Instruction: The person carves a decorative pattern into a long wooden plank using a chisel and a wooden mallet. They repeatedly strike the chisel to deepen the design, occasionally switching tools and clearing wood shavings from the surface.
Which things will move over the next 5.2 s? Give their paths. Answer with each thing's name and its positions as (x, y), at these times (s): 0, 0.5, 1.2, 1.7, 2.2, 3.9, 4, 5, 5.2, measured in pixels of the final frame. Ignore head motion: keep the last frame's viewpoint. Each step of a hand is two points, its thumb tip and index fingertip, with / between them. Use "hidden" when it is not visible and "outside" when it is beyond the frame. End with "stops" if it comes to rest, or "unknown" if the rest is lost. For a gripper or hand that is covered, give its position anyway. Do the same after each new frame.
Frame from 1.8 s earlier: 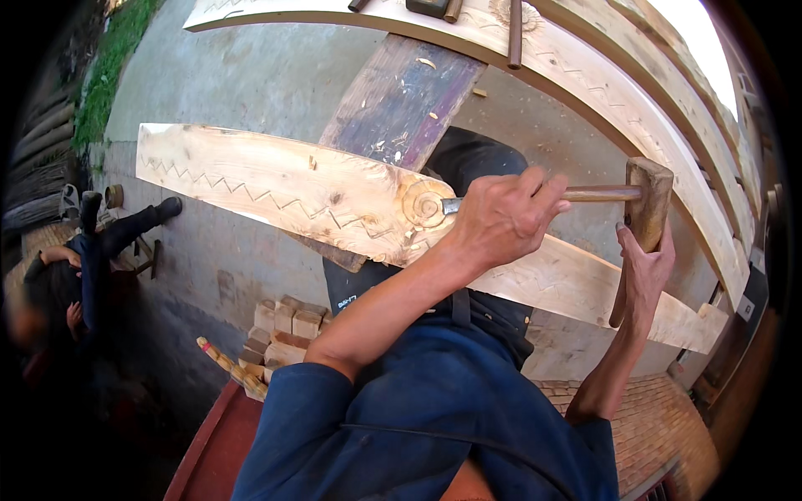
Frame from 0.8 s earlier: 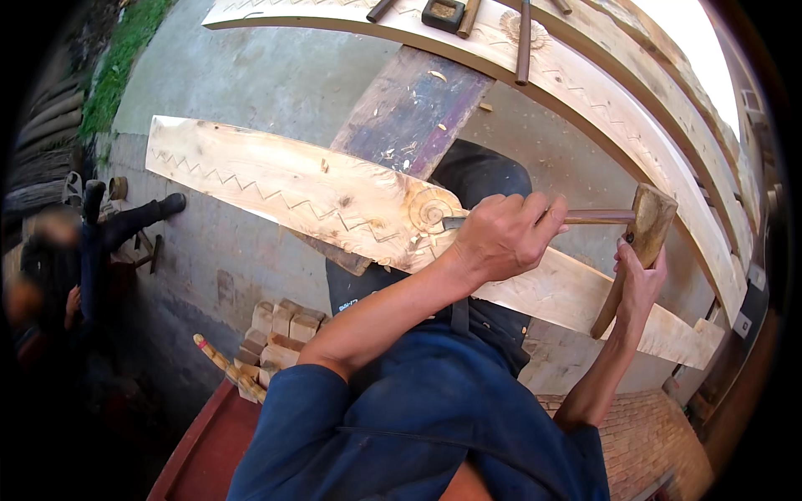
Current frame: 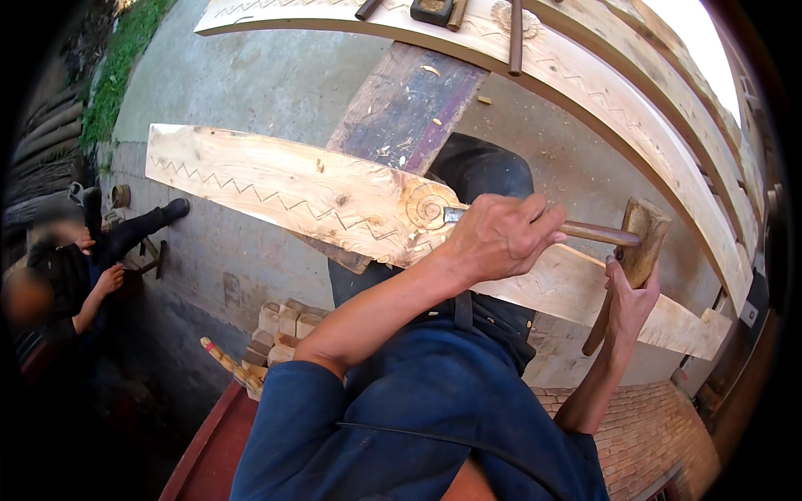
wooden-handled chisel: (544, 225) (535, 239) (541, 150) (536, 142) (528, 133) (535, 266) (515, 270) (292, 225) (263, 231)
wooden mallet: (634, 259) (609, 292) (650, 237) (654, 206) (648, 118) (622, 223) (617, 233) (584, 290) (584, 290)
left hand: (559, 238)/(559, 217) (548, 254)/(546, 235) (561, 156)/(552, 126) (554, 148)/(542, 117) (546, 140)/(532, 115) (535, 266)/(539, 231) (521, 275)/(526, 242) (293, 236)/(292, 216) (266, 245)/(265, 226)
right hand: (617, 255)/(632, 247) (592, 290)/(608, 278) (630, 235)/(639, 228) (634, 203)/(646, 193) (625, 119)/(645, 91) (612, 233)/(627, 185) (606, 247)/(622, 199) (439, 263)/(452, 204) (423, 267)/(430, 214)

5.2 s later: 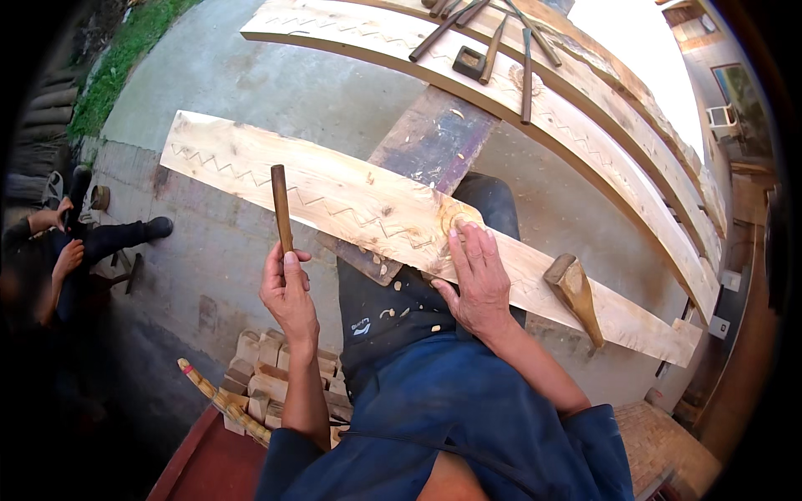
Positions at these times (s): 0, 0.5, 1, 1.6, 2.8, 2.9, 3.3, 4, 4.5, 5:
wooden-handled chisel: (286, 240) (265, 283) (344, 201) (351, 207) (361, 195) (362, 193) (361, 190) (362, 190) (363, 192) (358, 195)
wooden mallet: (574, 294) (574, 294) (573, 292) (575, 276) (491, 168) (475, 151) (349, 87) (273, 130) (268, 135) (258, 139)
left hand: (289, 254)/(286, 236) (259, 281)/(262, 269) (350, 193)/(341, 187) (369, 201)/(359, 203) (382, 192)/(373, 196) (385, 190)/(375, 194) (385, 189)/(376, 194) (395, 190)/(383, 196) stops
right hand: (438, 281)/(451, 231) (393, 349)/(385, 333) (543, 287)/(577, 251) (574, 271)/(570, 245) (475, 192)/(473, 136) (466, 177)/(459, 119) (381, 93)/(359, 76) (273, 118)/(265, 115) (265, 128)/(263, 121) (264, 122)/(258, 121)

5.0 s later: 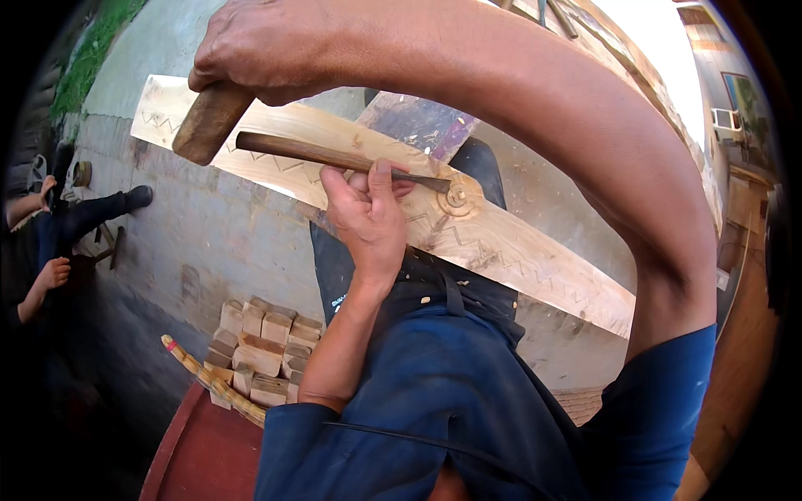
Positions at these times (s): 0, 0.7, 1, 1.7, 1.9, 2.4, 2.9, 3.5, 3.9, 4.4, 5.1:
wooden-handled chisel: (345, 160) (346, 159) (345, 158) (344, 159) (346, 160) (349, 160) (348, 163) (353, 161) (350, 163) (398, 101) (416, 91)
wooden mallet: (226, 98) (226, 90) (216, 92) (196, 107) (203, 104) (205, 99) (206, 106) (197, 102) (234, 79) (440, 12) (492, 28)
left hand: (384, 158)/(369, 162) (379, 160)/(363, 160) (384, 160)/(365, 165) (389, 163)/(368, 160) (392, 163)/(371, 163) (391, 163)/(371, 166) (390, 161)/(371, 168) (388, 159)/(371, 171) (390, 162)/(369, 162) (415, 121)/(406, 92) (432, 123)/(428, 94)
right hand: (236, 78)/(230, 77) (238, 75)/(237, 73) (225, 81)/(223, 80) (208, 90)/(202, 86) (206, 90)/(198, 86) (233, 92)/(220, 87) (218, 98)/(205, 93) (249, 96)/(230, 89) (226, 95)/(205, 92) (467, 30)/outside (492, 43)/(477, 5)

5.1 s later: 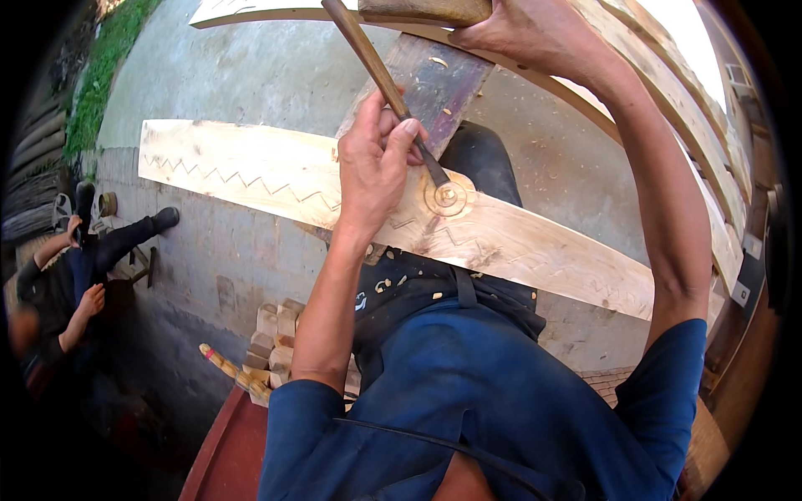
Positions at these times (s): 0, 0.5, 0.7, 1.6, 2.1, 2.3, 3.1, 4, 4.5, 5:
wooden-handled chisel: (388, 91) (390, 90) (393, 90) (406, 87) (407, 84) (410, 85) (385, 92) (375, 97) (376, 98) (388, 100)
wooden mallet: (445, 9) (444, 10) (442, 10) hidden hidden hidden hidden hidden (279, 22) (319, 6)
left hand: (410, 122)/(403, 91) (411, 121)/(402, 92) (414, 121)/(405, 91) (424, 127)/(415, 92) (423, 128)/(417, 96) (423, 129)/(418, 97) (408, 125)/(396, 99) (408, 135)/(396, 111) (407, 136)/(396, 115) (419, 139)/(408, 117)
right hand: (446, 26)/outside (437, 21)/outside (436, 23)/outside outside outside outside outside outside outside outside

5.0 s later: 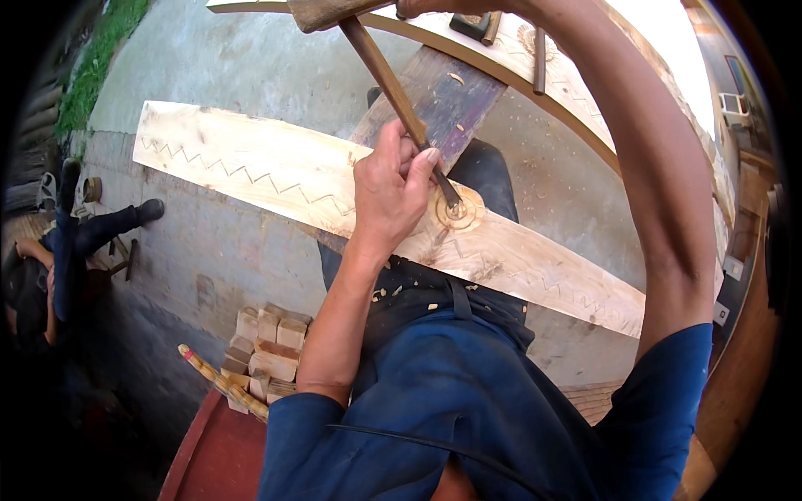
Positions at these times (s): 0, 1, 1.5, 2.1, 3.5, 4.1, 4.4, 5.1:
wooden-handled chisel: (402, 110) (457, 88) (467, 103) (471, 107) (478, 111) (483, 110) (470, 100) (490, 111)
wooden mallet: (353, 8) (607, 125) (596, 106) (587, 98) hidden hidden (577, 42) hidden
left hand: (430, 152)/(420, 129) (464, 113)/(463, 99) (469, 127)/(472, 112) (472, 128)/(476, 115) (476, 137)/(481, 119) (476, 137)/(481, 121) (471, 127)/(476, 114) (484, 141)/(488, 120)
right hand: outside (582, 142)/(598, 101) (569, 120)/(586, 83) (558, 117)/(576, 78) (548, 31)/outside (549, 41)/(540, 4) (558, 53)/(555, 3) (566, 28)/outside

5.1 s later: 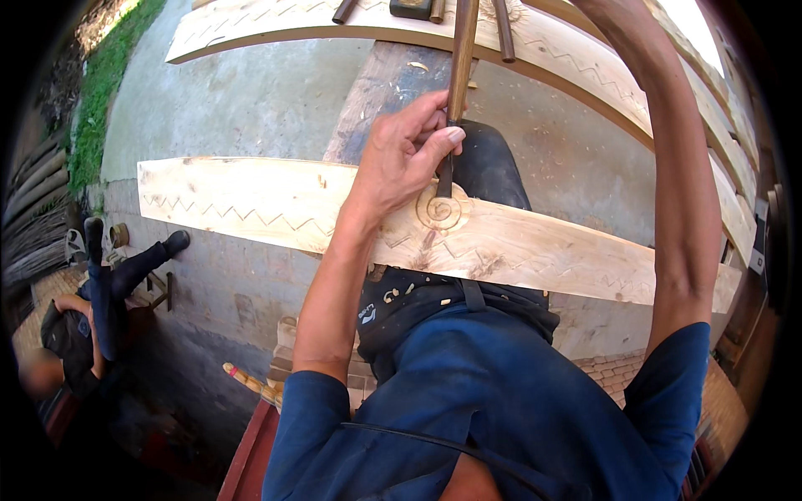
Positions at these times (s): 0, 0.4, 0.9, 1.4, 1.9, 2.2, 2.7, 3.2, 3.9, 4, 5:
wooden-handled chisel: (457, 95) (439, 100) (423, 106) (367, 192) (496, 293) (486, 278) (339, 186) (510, 277) (585, 57) (581, 38) (543, 25)
wooden mallet: hidden hidden outside (602, 215) (582, 246) (579, 254) (575, 263) stops
left hand: (456, 130)/(460, 105) (450, 132)/(453, 107) (427, 133)/(437, 119) (379, 230)/(384, 214) (472, 303)/(478, 289) (466, 292)/(471, 272) (339, 217)/(332, 201) (496, 284)/(506, 271) (436, 209)/(428, 207) stops
right hand: outside outside (530, 22)/outside (582, 215)/(602, 167) (569, 255)/(597, 217) (559, 261)/(593, 221) (558, 262)/(584, 229) (547, 282)/(558, 257) (593, 73)/(594, 78) (586, 49)/(585, 54) outside

